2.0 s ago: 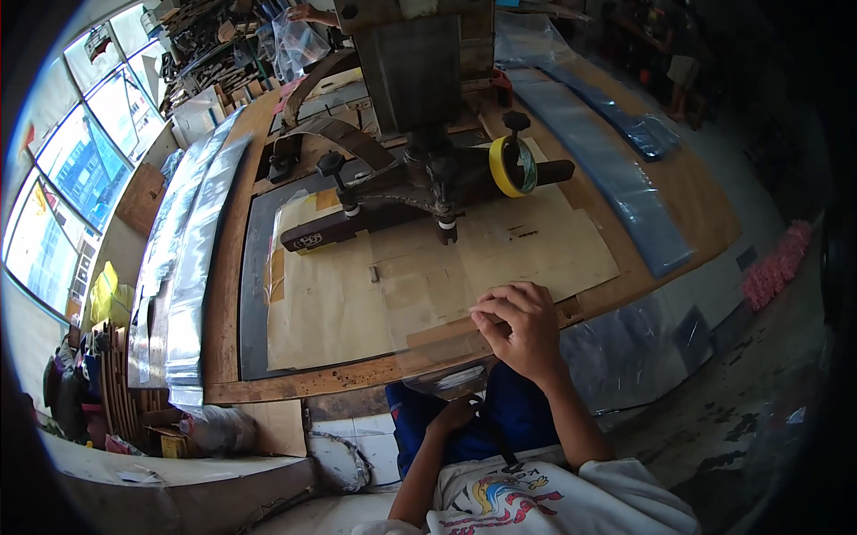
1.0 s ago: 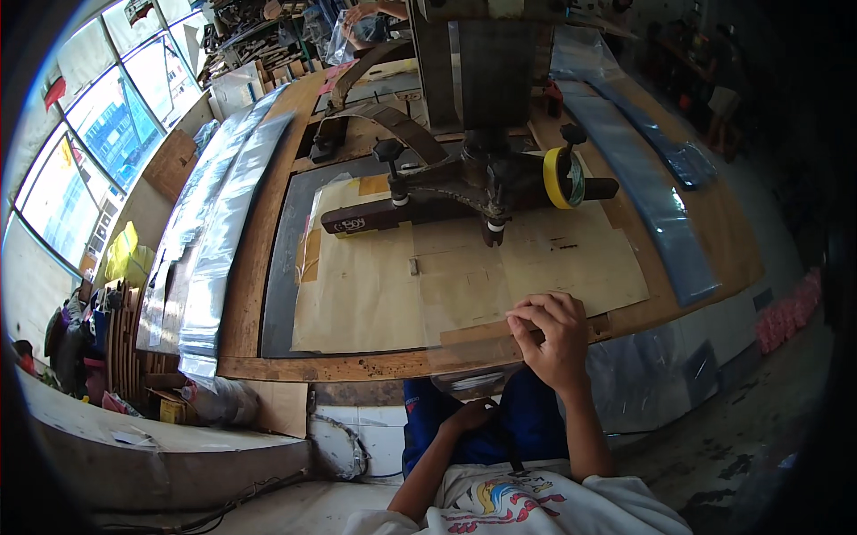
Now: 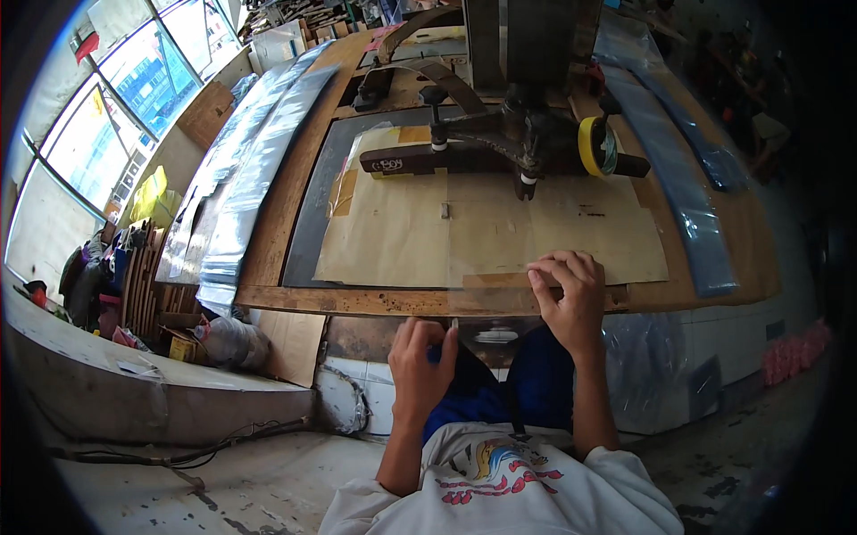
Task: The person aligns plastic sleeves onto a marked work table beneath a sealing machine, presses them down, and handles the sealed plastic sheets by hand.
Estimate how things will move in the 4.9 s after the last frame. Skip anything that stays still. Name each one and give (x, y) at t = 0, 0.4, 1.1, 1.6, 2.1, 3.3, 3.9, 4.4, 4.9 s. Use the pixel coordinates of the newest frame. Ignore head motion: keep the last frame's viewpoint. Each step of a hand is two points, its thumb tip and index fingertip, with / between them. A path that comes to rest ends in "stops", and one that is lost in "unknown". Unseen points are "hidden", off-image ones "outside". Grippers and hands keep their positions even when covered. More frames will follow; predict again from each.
clear plastic sleeve: (493, 274) (502, 278) (519, 301) (515, 314) (521, 313) (526, 353) (526, 359) (522, 343) (504, 323)
clear plastic offcut strip: hidden hidden hidden hidden hidden hidden (553, 310) (569, 289) (656, 255)
left hand: (460, 329)/(450, 331) (465, 322)/(440, 322) (478, 343)/(474, 343) (490, 359)/(484, 358) (490, 357)/(487, 353) (486, 333)/(490, 328) (478, 343)/(490, 324) (492, 348)/(490, 342) (475, 326)/(471, 325)
right hand: (535, 268)/(539, 262) (498, 248)/(503, 214) (535, 302)/(541, 291) (529, 266)/(523, 254) (535, 269)/(544, 258) (503, 321)/(503, 310) (514, 307)/(516, 297) (541, 242)/(542, 236) (673, 187)/(663, 181)

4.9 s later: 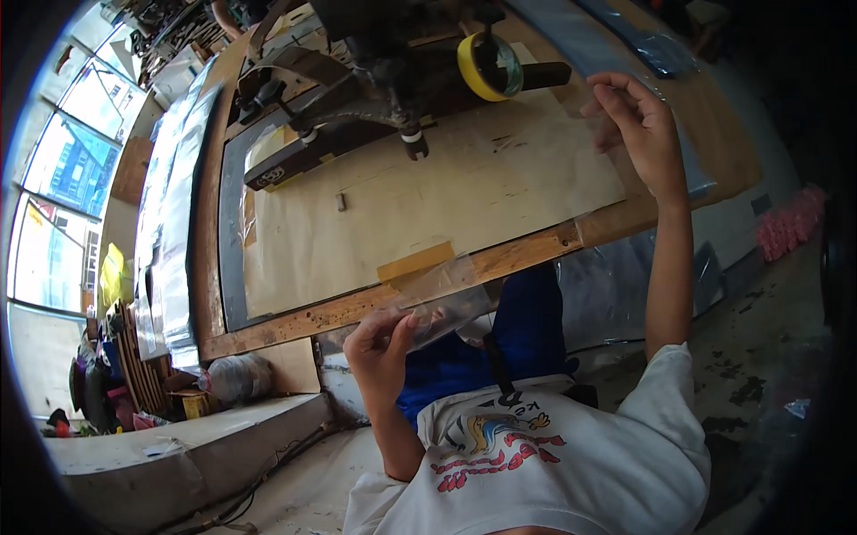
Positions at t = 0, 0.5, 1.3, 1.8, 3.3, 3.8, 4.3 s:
clear plastic sleeve: (442, 297) (518, 245) (579, 218) (579, 219) (691, 144) (615, 55) (605, 73)
clear plastic offcut strip: (600, 174) (632, 149) (674, 42) (663, 52) stops
left hand: (410, 310)/(407, 311) (447, 221)/(448, 221) (485, 250)/(493, 236) (492, 244)/(487, 229) unknown
right hand: (600, 82)/(586, 77) (657, 111)/(649, 107) (715, 39)/(709, 40) (683, 60)/(690, 68) (597, 302)/(599, 297) (698, 129)/(696, 141) (676, 106)/(676, 118)

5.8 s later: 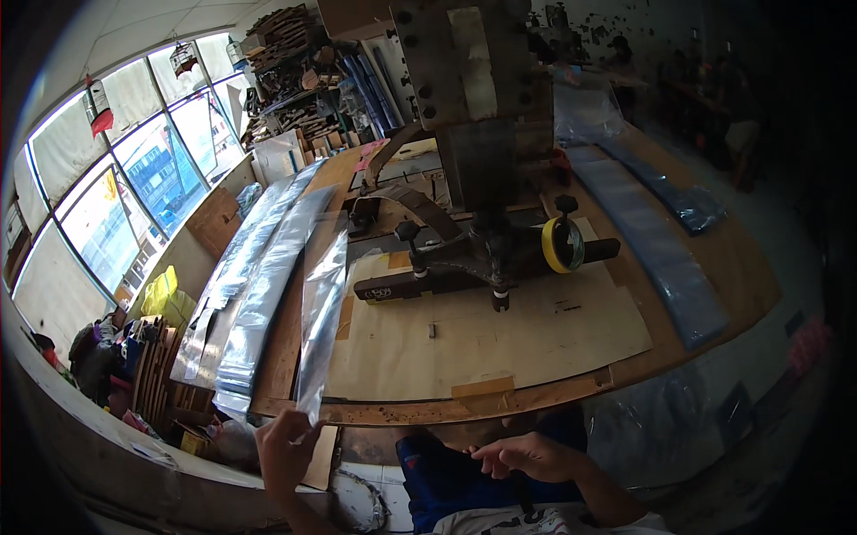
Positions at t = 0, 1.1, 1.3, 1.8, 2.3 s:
clear plastic sleeve: (321, 308) (451, 433) (502, 468) (484, 477) (471, 480)
left hand: (321, 422)/(303, 424) (372, 442)/(341, 353) (463, 478)/(469, 400) (490, 473)/(465, 439) (413, 514)/(411, 497)
right hand: (502, 454)/(477, 449) (515, 435)/(492, 435) (515, 428)/(497, 425) (514, 443)/(495, 446) (540, 431)/(519, 432)

